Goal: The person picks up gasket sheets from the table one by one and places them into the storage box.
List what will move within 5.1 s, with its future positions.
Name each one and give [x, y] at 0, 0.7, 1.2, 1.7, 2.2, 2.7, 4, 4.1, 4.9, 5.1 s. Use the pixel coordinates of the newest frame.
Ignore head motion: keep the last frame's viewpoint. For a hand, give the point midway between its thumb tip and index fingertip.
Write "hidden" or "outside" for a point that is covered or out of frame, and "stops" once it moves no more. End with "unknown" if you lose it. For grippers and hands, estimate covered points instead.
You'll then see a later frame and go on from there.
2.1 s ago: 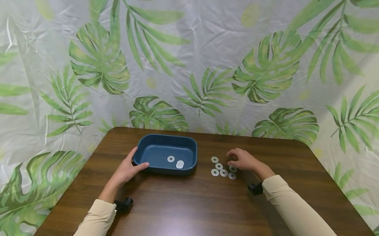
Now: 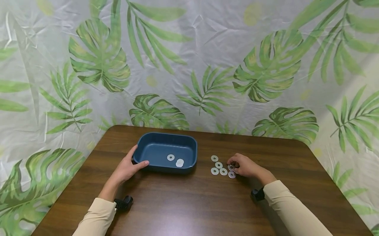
silver ring gasket: [231, 167] [232, 166] [233, 166] [234, 167] [234, 167] [234, 166] [227, 152] [226, 150] [212, 139] [210, 135]
right hand: [232, 166] [235, 165] [234, 165] [235, 166] [235, 166] [235, 166] [228, 152] [227, 151] [214, 139] [211, 135]

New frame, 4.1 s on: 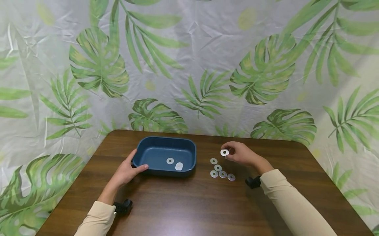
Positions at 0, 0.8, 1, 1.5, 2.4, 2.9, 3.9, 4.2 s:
silver ring gasket: [224, 152] [211, 141] [208, 138] [204, 132] [180, 133] [177, 132] [178, 167] [178, 167]
right hand: [226, 153] [212, 141] [209, 138] [205, 132] [181, 133] [179, 132] [187, 133] [198, 139]

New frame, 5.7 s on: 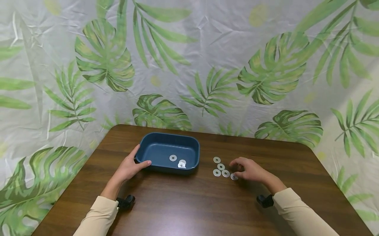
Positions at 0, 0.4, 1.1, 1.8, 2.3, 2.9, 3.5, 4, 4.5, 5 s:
silver ring gasket: [234, 176] [233, 176] [233, 174] [232, 173] [233, 174] [232, 174] [233, 163] [232, 159] [230, 151] [218, 138]
right hand: [233, 169] [233, 174] [235, 174] [234, 172] [234, 173] [234, 174] [235, 163] [234, 160] [231, 152] [219, 139]

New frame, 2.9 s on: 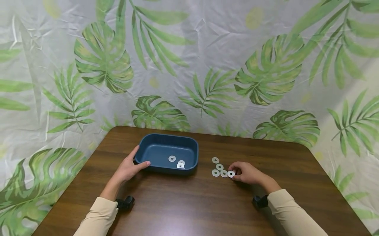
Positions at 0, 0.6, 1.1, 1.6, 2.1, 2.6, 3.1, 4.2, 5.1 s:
silver ring gasket: [231, 174] [232, 163] [231, 159] [228, 151] [216, 139] [199, 134] [187, 132] [167, 133] [165, 153]
right hand: [233, 174] [233, 163] [232, 160] [229, 152] [218, 139] [201, 135] [188, 133] [169, 134] [184, 137]

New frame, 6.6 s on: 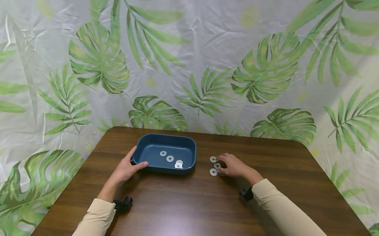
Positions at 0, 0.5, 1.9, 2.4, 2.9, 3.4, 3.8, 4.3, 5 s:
silver ring gasket: [217, 166] [217, 166] [219, 165] [221, 166] [222, 165] [222, 166] [223, 167] [224, 162] [224, 149]
right hand: [219, 164] [219, 167] [222, 163] [224, 165] [223, 164] [224, 165] [224, 166] [226, 162] [225, 150]

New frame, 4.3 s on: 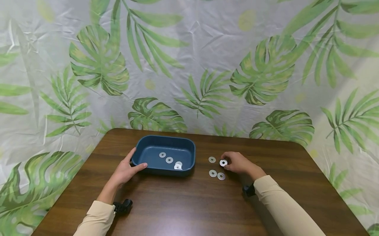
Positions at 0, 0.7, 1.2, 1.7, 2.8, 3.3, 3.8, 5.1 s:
silver ring gasket: [223, 163] [223, 150] [216, 147] [210, 140] [187, 143] [184, 143] [183, 144] [184, 160]
right hand: [225, 162] [224, 151] [218, 147] [211, 141] [189, 144] [186, 144] [185, 145] [196, 147]

